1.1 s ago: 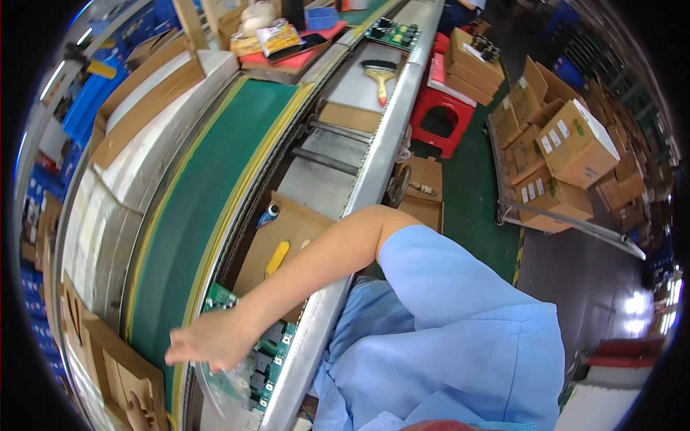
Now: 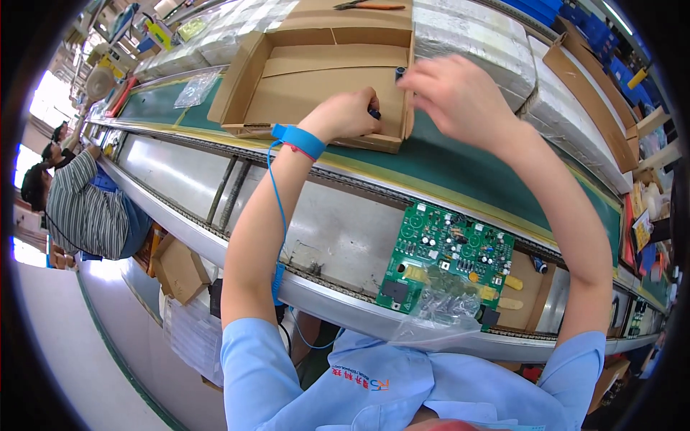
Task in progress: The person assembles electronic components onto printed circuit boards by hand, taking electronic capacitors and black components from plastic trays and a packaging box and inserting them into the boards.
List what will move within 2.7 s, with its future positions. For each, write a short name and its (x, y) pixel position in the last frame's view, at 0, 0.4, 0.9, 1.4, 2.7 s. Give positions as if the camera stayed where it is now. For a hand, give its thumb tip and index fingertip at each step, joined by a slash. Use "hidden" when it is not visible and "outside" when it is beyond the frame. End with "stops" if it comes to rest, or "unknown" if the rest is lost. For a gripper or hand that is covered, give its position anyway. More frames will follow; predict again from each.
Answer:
bunch of blue-black capacitors: (374, 112) (350, 82) (362, 146) (434, 200) (437, 226)
blue-black cylindrical capacitor: (400, 74) (450, 115) (511, 181) (503, 236) (485, 233)
left hand: (375, 126)/(369, 110) (356, 87)/(360, 81) (363, 115)/(381, 112) (447, 182)/(450, 189) (466, 224)/(463, 236)
right hand: (416, 101)/(411, 89) (398, 73)/(392, 70) (507, 172)/(501, 176) (506, 240)/(499, 226) (483, 247)/(479, 216)

